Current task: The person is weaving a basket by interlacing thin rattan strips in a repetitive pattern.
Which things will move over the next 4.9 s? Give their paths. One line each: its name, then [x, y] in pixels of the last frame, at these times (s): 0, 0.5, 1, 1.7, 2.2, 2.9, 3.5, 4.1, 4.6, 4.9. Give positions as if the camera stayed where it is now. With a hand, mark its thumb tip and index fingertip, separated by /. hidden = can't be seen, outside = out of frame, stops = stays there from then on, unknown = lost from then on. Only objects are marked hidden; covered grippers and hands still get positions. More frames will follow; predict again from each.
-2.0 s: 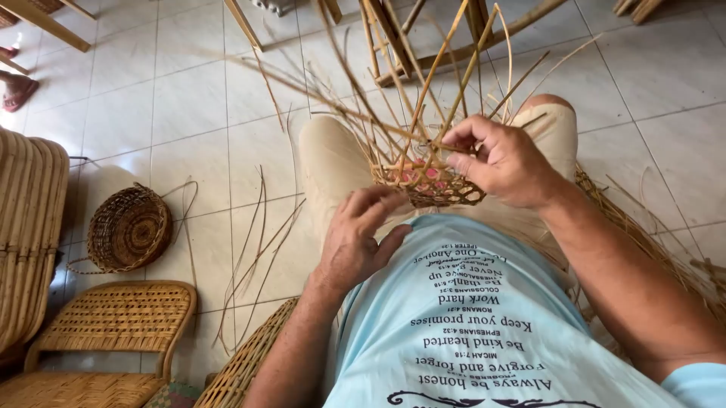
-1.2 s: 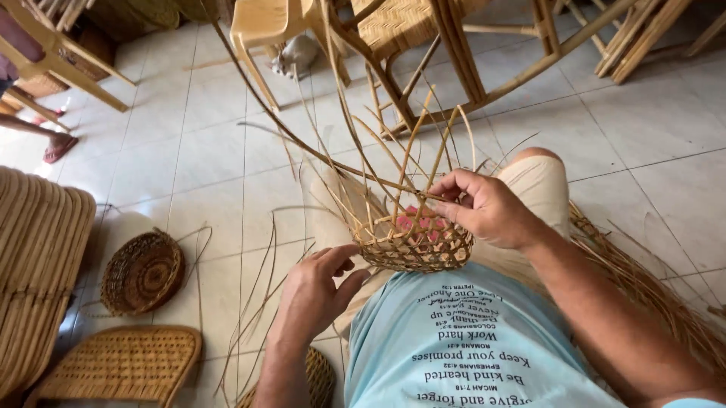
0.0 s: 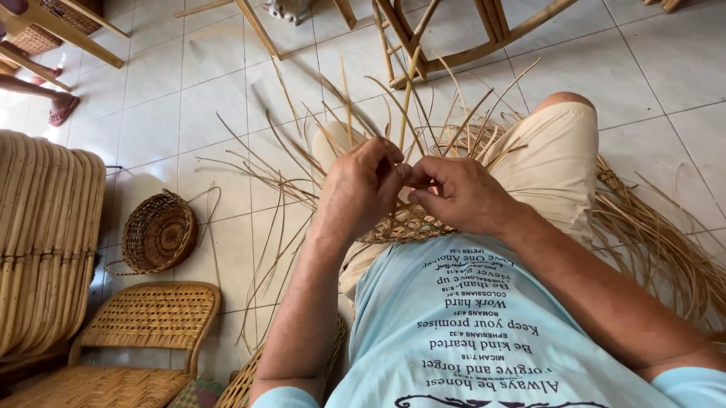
left hand: [403, 165]/[399, 157] [409, 166]/[386, 124] [416, 173]/[388, 120] [387, 188]/[381, 180] [391, 206]/[396, 184] [405, 226]/[390, 197] [384, 217]/[389, 204] [402, 223]/[397, 200] [409, 227]/[406, 198] [410, 230]/[408, 198]

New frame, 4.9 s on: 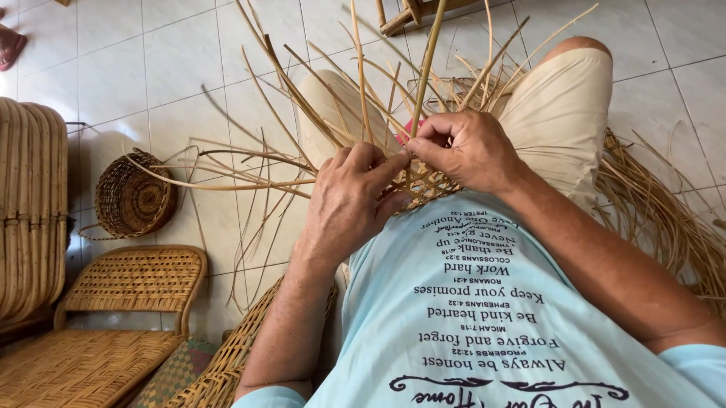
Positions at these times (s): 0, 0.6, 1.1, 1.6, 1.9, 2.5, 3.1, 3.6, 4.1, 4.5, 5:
partly woven rattan basket: [420, 178] [419, 179] [423, 179] [425, 175] [430, 176] [422, 185] [413, 184] [420, 178] [421, 176] [418, 174] [389, 173]
left hand: [409, 198]/[407, 161] [408, 199]/[407, 168] [406, 202]/[412, 172] [426, 192]/[414, 169] [424, 156]/[405, 175] [407, 157]/[389, 175] [417, 148]/[397, 177] [428, 202]/[415, 159] [434, 200]/[422, 156] [420, 199]/[412, 163] [401, 197]/[367, 139]
right hand: [408, 142]/[414, 152] [417, 141]/[417, 144] [422, 147]/[413, 149] [434, 148]/[431, 147] [433, 147]/[435, 151] [419, 157]/[403, 152] [415, 189]/[414, 145] [440, 168]/[428, 143] [441, 174]/[422, 145] [426, 177]/[411, 147] [411, 171]/[397, 128]

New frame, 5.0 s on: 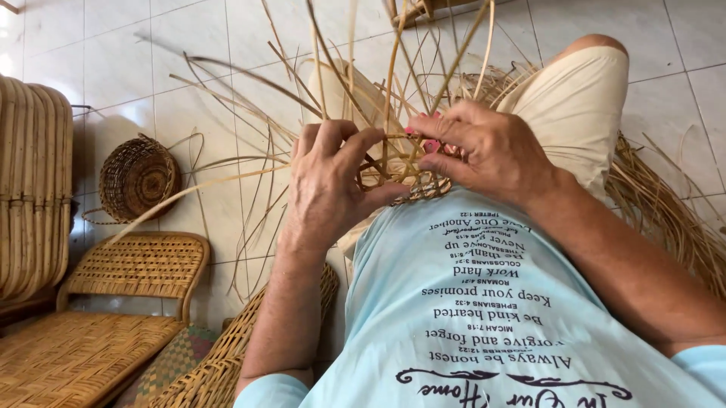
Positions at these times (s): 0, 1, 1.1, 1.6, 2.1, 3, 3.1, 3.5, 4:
left hand: [414, 194]/[382, 134] [417, 207]/[394, 167] [419, 210]/[395, 168] [360, 186]/[363, 162] [403, 123]/[371, 144] [404, 127]/[397, 66] [402, 129]/[382, 59] [399, 161]/[391, 137] [385, 156]/[399, 148]
right hand: [423, 168]/[411, 124] [413, 169]/[413, 163] [416, 171]/[415, 165] [421, 175]/[406, 157] [417, 155]/[408, 157] [422, 143]/[417, 150] [424, 145]/[419, 151] [418, 148]/[414, 159] [419, 148]/[419, 153]

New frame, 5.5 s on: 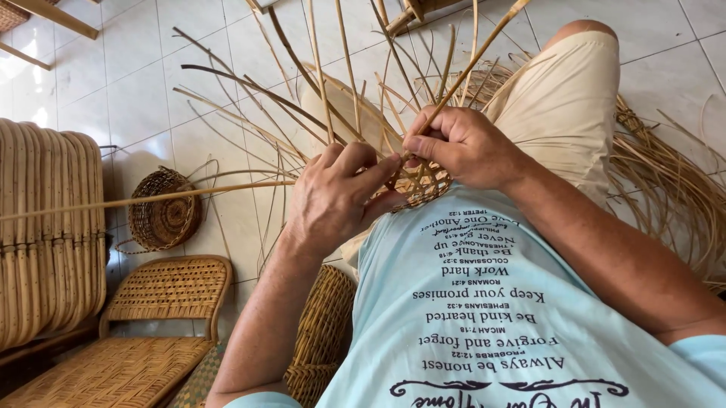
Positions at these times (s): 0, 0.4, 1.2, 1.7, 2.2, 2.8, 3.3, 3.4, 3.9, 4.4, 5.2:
partly woven rattan basket: [411, 179] [414, 180] [408, 183] [403, 183] [391, 178] [370, 184] [374, 189] [374, 190] [367, 190] [382, 181] [374, 184]
left hand: [407, 199]/[396, 166] [410, 172]/[394, 169] [409, 165]/[398, 162] [405, 196]/[397, 166] [402, 206]/[368, 157] [391, 212]/[361, 150] [377, 206]/[372, 150] [380, 209]/[371, 153] [326, 132]/[334, 140] [371, 151]/[371, 141] [355, 111]/[373, 95]
right hand: [406, 138]/[405, 150] [406, 138]/[386, 139] [415, 156]/[387, 140] [411, 162]/[381, 138] [417, 159]/[408, 108] [388, 176]/[376, 147] [382, 183]/[376, 164] [383, 186]/[377, 167] [380, 177]/[372, 163] [398, 147]/[396, 145] [392, 146]/[390, 145]

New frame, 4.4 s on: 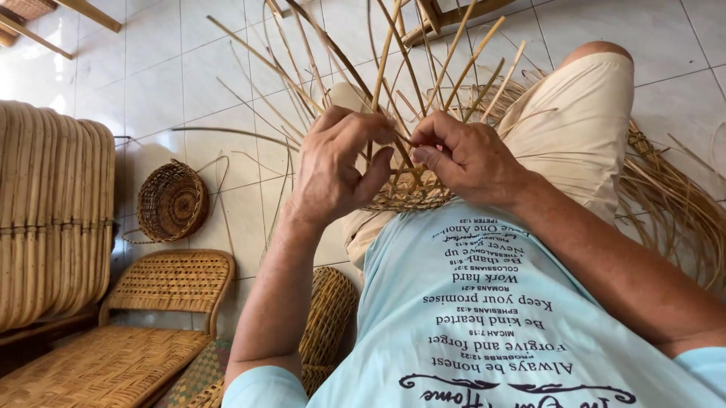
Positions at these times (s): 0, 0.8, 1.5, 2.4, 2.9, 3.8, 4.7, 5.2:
partly woven rattan basket: [402, 181] [394, 184] [387, 184] [390, 182] [396, 184] [387, 187] [381, 194] [384, 184]
left hand: [394, 151]/[395, 141] [381, 113]/[399, 99] [430, 128]/[407, 123] [381, 74]/[369, 75] [380, 223]/[375, 212] [381, 143]/[379, 141] [354, 146]/[360, 145] [230, 40]/[212, 48]
right hand: [419, 149]/[417, 147] [413, 148]/[411, 147] [417, 152]/[417, 151] [417, 156]/[420, 148] [412, 157]/[410, 157] [418, 154]/[415, 155] [414, 166]/[412, 165] [412, 160]/[418, 156]

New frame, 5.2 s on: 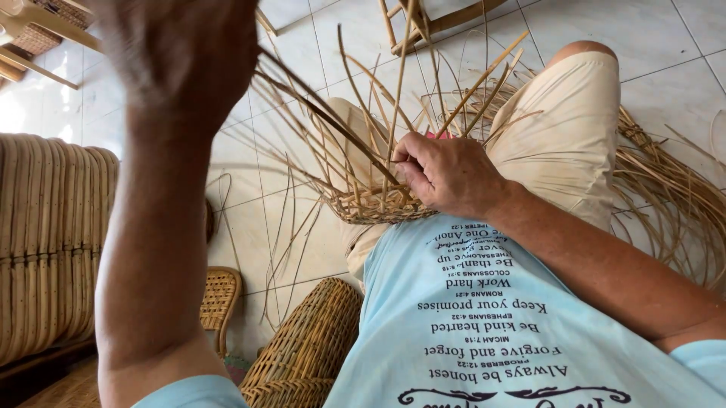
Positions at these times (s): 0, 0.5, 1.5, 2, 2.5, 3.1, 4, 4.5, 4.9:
partly woven rattan basket: [372, 195] [370, 196] [395, 200] [407, 184] [478, 174] [491, 178] [486, 176] [498, 179] [498, 177]
right hand: [398, 170]/[404, 166] [390, 175]/[399, 167] [398, 172]/[401, 171] [411, 159]/[410, 153] [487, 125]/[483, 146] [492, 128]/[489, 145] [492, 134]/[471, 130] [494, 153]/[476, 157] [504, 147]/[492, 139]

